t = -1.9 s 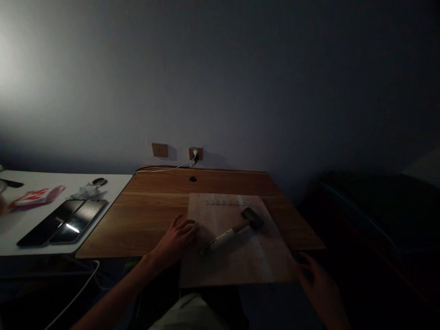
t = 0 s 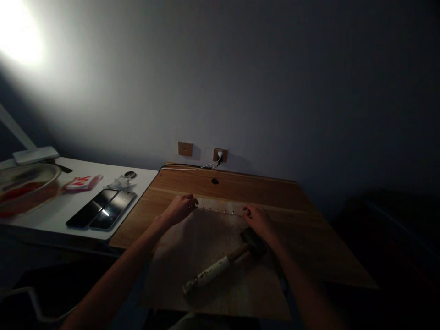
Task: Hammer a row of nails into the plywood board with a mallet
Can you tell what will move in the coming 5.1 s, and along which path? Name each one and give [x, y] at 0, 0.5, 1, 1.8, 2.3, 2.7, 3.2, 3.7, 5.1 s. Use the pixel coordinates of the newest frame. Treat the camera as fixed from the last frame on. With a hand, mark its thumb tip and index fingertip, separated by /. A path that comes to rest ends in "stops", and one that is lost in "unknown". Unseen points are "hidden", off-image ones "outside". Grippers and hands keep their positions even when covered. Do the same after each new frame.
right hand: [243, 213]/[242, 211] [240, 211]/[238, 211] [235, 200]/[237, 208] [233, 198]/[233, 206] [224, 206]/[228, 211] [225, 202]/[226, 207] [219, 206]/[222, 212] [218, 201]/[217, 205] [242, 264]/[220, 250]

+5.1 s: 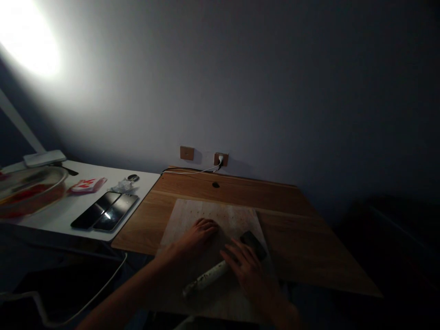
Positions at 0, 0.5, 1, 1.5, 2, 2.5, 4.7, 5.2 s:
plywood board: [215, 251] [215, 251] [215, 251] [215, 251] [182, 243] [179, 242] [234, 260] [234, 260]
rubber mallet: [229, 264] [224, 262] [222, 251] [242, 258] stops
left hand: [215, 238]/[223, 234] [208, 239]/[221, 232] [206, 238]/[215, 225] [165, 255]/[175, 244] [137, 243]/[149, 237] [138, 233]/[139, 226] unknown
right hand: [243, 268]/[220, 254] [229, 259]/[218, 255] [242, 256]/[222, 245] [262, 267]/[265, 250] [225, 265]/[223, 247] [228, 269]/[224, 254] [295, 282]/[294, 270] [295, 283]/[295, 271]

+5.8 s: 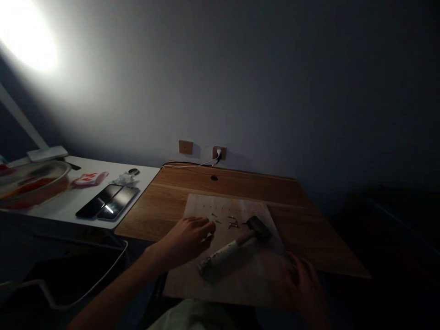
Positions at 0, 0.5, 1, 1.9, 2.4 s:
rubber mallet: [237, 244] [237, 244] [243, 251] [281, 252] [279, 256]
left hand: [209, 235]/[211, 237] [210, 231]/[217, 225] [228, 256]/[235, 256] [205, 218]/[215, 213] [209, 215]/[211, 218]
right hand: [285, 264]/[287, 254] [273, 253]/[272, 244] [241, 242]/[237, 242] [275, 245]/[277, 242] [274, 248]/[277, 243]

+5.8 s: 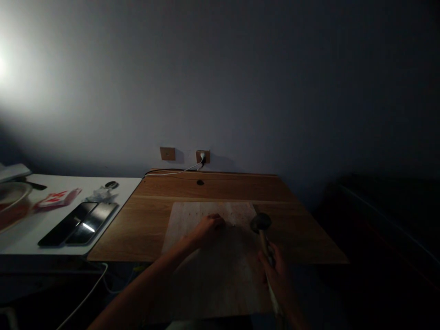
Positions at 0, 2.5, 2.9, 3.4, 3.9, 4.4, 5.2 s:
rubber mallet: [267, 257] [259, 244] [253, 239] stops
left hand: [218, 229]/[225, 230] [237, 214]/[241, 207] stops
right hand: [259, 249]/[263, 243] [255, 229]/[252, 231] [247, 224]/[247, 229] stops

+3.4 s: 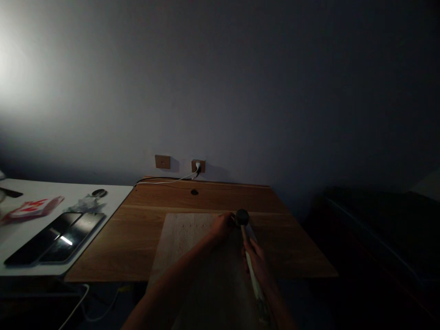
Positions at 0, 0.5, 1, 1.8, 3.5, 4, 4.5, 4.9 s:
rubber mallet: [247, 254] [246, 254] [247, 254] [247, 254] [250, 257] [250, 258] [248, 255] [237, 254]
left hand: [233, 226]/[236, 221] [234, 226]/[236, 221] [232, 226]/[236, 221] [232, 227]/[235, 221] [224, 224]/[229, 222] stops
right hand: [243, 239]/[242, 243] [242, 240]/[242, 248] [242, 239]/[242, 247] [242, 238]/[243, 246] [248, 241]/[243, 244] [248, 242]/[243, 244] [245, 239]/[241, 246] [235, 240]/[233, 250]

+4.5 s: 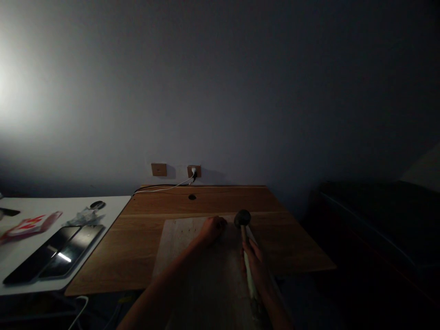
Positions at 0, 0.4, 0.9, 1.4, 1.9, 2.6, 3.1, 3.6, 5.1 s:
rubber mallet: [246, 255] [235, 254] [235, 255] [236, 256] [236, 255] [236, 256] [230, 256] stops
left hand: [221, 228]/[227, 224] [220, 228]/[226, 219] [221, 227]/[225, 220] [215, 236]/[219, 233] [213, 237]/[217, 238] [213, 229]/[217, 227] [215, 230]/[218, 220] [215, 229]/[219, 221] [205, 229]/[210, 229]
right hand: [241, 239]/[239, 247] [231, 241]/[231, 251] [231, 242]/[230, 250] [233, 241]/[232, 249] [232, 241]/[232, 242] [232, 242]/[233, 251] [225, 245]/[226, 253] stops

